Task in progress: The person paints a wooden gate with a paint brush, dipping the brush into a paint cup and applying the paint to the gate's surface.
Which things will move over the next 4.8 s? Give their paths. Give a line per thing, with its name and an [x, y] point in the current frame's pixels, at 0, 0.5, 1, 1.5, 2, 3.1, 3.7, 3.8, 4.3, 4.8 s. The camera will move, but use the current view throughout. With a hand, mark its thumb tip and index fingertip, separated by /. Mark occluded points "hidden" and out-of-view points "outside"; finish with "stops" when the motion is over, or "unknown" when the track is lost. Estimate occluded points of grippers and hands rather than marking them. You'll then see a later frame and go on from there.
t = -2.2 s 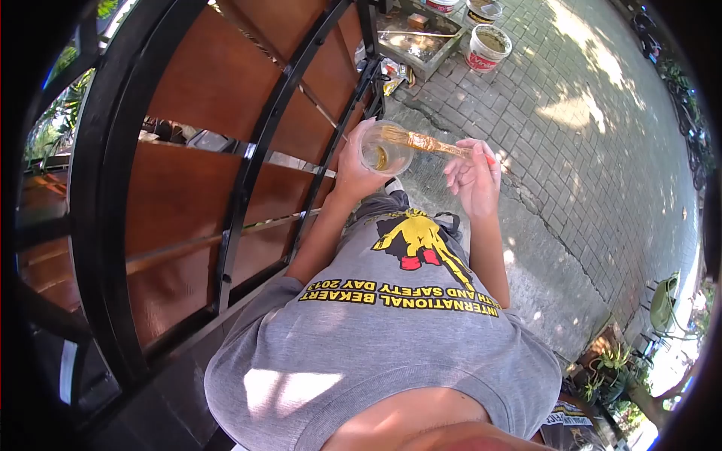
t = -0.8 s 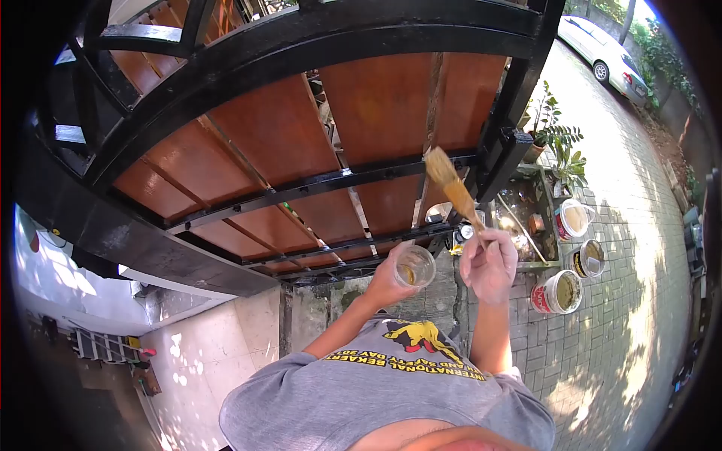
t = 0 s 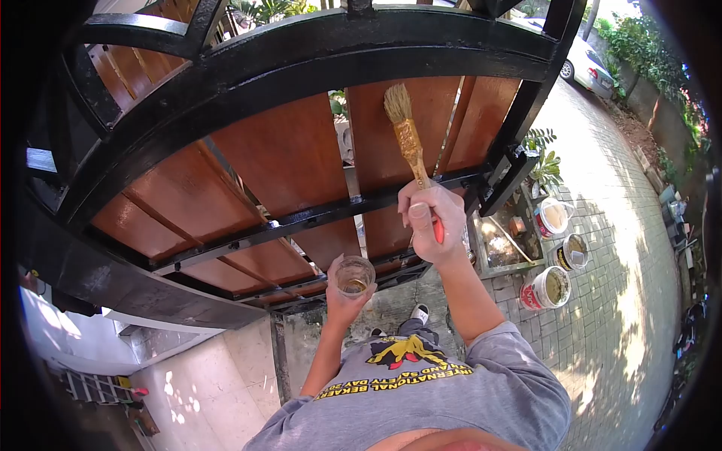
wooden paint brush with orange tip: [415, 161] [440, 159] [448, 147] [479, 145] [387, 163] [397, 171] [423, 158] [407, 160] [438, 173] [446, 157]
clear plastic paint cup: [354, 277] [356, 279] [344, 282] [342, 284] [342, 286] [333, 281] [339, 282] [344, 281] stops
left hand: [375, 288]/[343, 256] [376, 290]/[344, 257] [365, 290]/[332, 262] [363, 292]/[329, 265] [364, 294]/[328, 267] [357, 288]/[321, 262] [361, 289]/[325, 263] [366, 289]/[331, 261] [374, 289]/[341, 259] [371, 288]/[337, 259]
right hand: [411, 203]/[410, 204] [455, 196]/[433, 204] [468, 179]/[448, 189] [508, 174]/[479, 184] [416, 191]/[389, 207] [422, 206]/[413, 218] [446, 186]/[437, 209] [427, 188]/[424, 211] [457, 199]/[450, 229] [468, 179]/[459, 209]

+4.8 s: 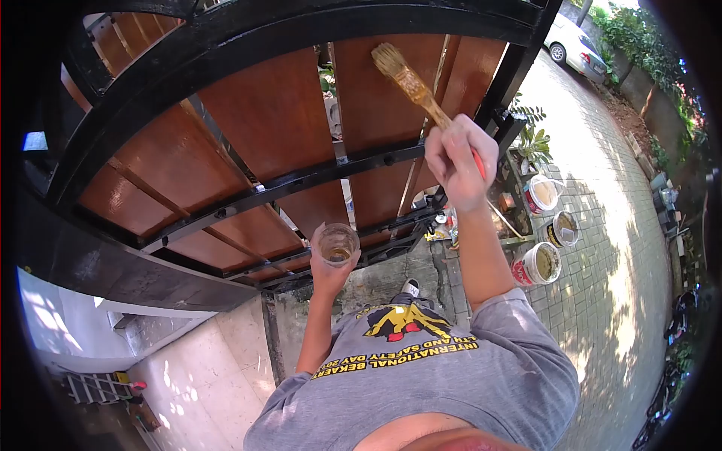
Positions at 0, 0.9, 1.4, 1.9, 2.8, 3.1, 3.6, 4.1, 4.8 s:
wooden paint brush with orange tip: [430, 105] [412, 158] [394, 170] [381, 184] [432, 113] [432, 132] [439, 140] [379, 173] [420, 137]
right hand: [453, 125]/[445, 157] [421, 168]/[424, 192] [394, 189]/[408, 198] [383, 206]/[396, 208] [416, 144]/[432, 157] [420, 166]/[431, 176] [426, 165]/[433, 183] [385, 190]/[387, 210] [433, 135]/[436, 131]

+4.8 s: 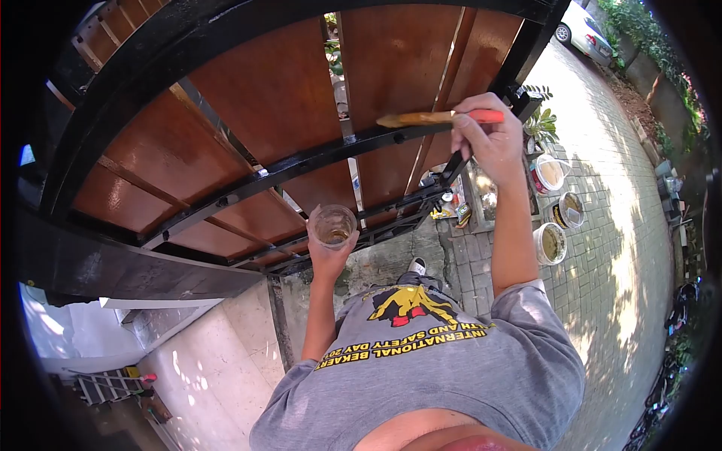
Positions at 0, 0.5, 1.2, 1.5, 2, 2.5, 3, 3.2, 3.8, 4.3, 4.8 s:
wooden paint brush with orange tip: [438, 117] [400, 112] [425, 110] [430, 128] [455, 129] [471, 117] [460, 123] [508, 104] [500, 101] [497, 82] [504, 78]
clear plastic paint cup: [335, 227] [341, 222] [338, 221] [334, 228] [332, 234] [336, 238] [341, 238] [336, 239] [345, 232] [353, 227] [347, 230]
left hand: [358, 234]/[321, 208] [362, 232]/[328, 203] [359, 230]/[323, 201] [356, 236]/[319, 208] [354, 242]/[317, 215] [358, 246]/[320, 219] [361, 246]/[325, 218] [358, 247]/[321, 221] [366, 242]/[331, 212] [373, 238]/[339, 207] [369, 239]/[333, 210]
right hand: [453, 115]/[455, 111] [409, 108]/[418, 104] [436, 110]/[448, 100] [435, 142]/[449, 127] [456, 147]/[470, 137] [475, 131]/[486, 122] [464, 135]/[477, 128] [515, 129]/[532, 132] [510, 118]/[516, 120] [507, 92]/[513, 110] [514, 88]/[517, 105]

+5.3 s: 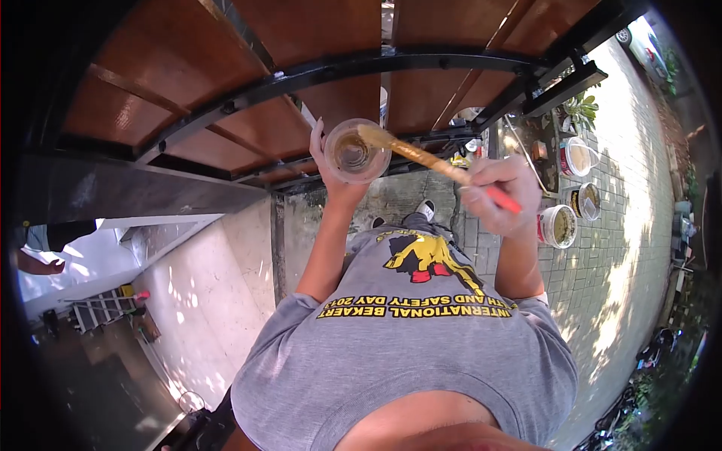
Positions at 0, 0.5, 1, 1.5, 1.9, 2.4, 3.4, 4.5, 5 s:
wooden paint brush with orange tip: [438, 165] [387, 187] [436, 159] [616, 70] [590, 53] [600, 48] [584, 28] [567, 53] [589, 74]
clear plastic paint cup: [357, 151] [370, 169] [355, 155] [372, 151] [358, 155] [365, 152] [361, 151] [362, 151] [354, 151]
left hand: [384, 156]/[326, 120] [388, 164]/[333, 135] [389, 163]/[327, 124] [399, 165]/[352, 118] [387, 168]/[339, 129] [393, 164]/[347, 125] [389, 163]/[344, 123] [389, 164]/[344, 124] [384, 163]/[338, 125]
right hand: [457, 190]/[474, 179] [393, 210]/[399, 200] [486, 160]/[476, 165] [643, 120]/[628, 122] [605, 77]/[598, 90] [621, 75]/[611, 88] [605, 55]/[596, 67] [585, 83]/[578, 93] [613, 106]/[613, 107]

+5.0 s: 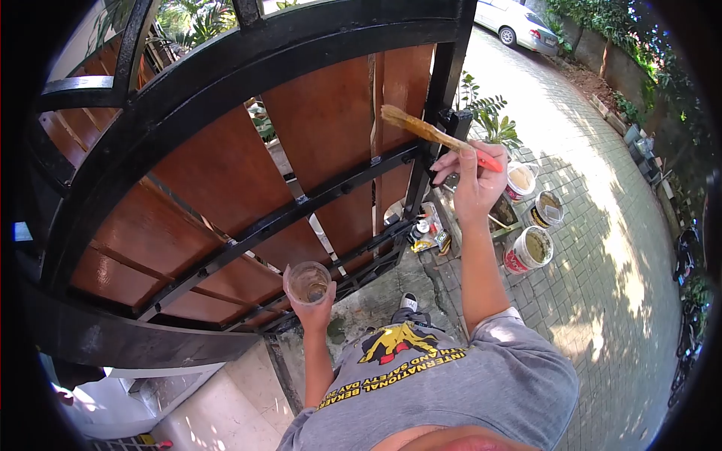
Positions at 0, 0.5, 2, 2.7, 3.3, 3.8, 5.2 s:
wooden paint brush with orange tip: [440, 138] [421, 134] [452, 125] [431, 144] [453, 117] [417, 170] [448, 134]
right hand: [469, 148]/[474, 146] [421, 146]/[438, 138] [466, 139]/[471, 138] [445, 157]/[454, 151] [457, 141]/[467, 136] [425, 190]/[432, 178] [453, 147]/[460, 153]

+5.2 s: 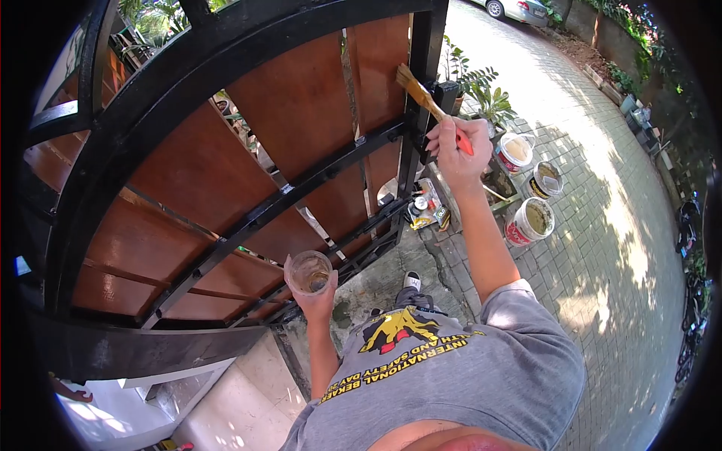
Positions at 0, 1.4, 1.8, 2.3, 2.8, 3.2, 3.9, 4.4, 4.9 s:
wooden paint brush with orange tip: [433, 107] [396, 155] [416, 140] [415, 125] [412, 108] [404, 115] [421, 90] [409, 123] [393, 110]
right hand: [440, 121]/[448, 127] [406, 157]/[415, 168] [426, 139]/[431, 152] [421, 108]/[434, 133] [409, 86]/[431, 108] [396, 91]/[423, 113] [433, 64]/[444, 86] [407, 102]/[428, 123] [391, 78]/[407, 103]

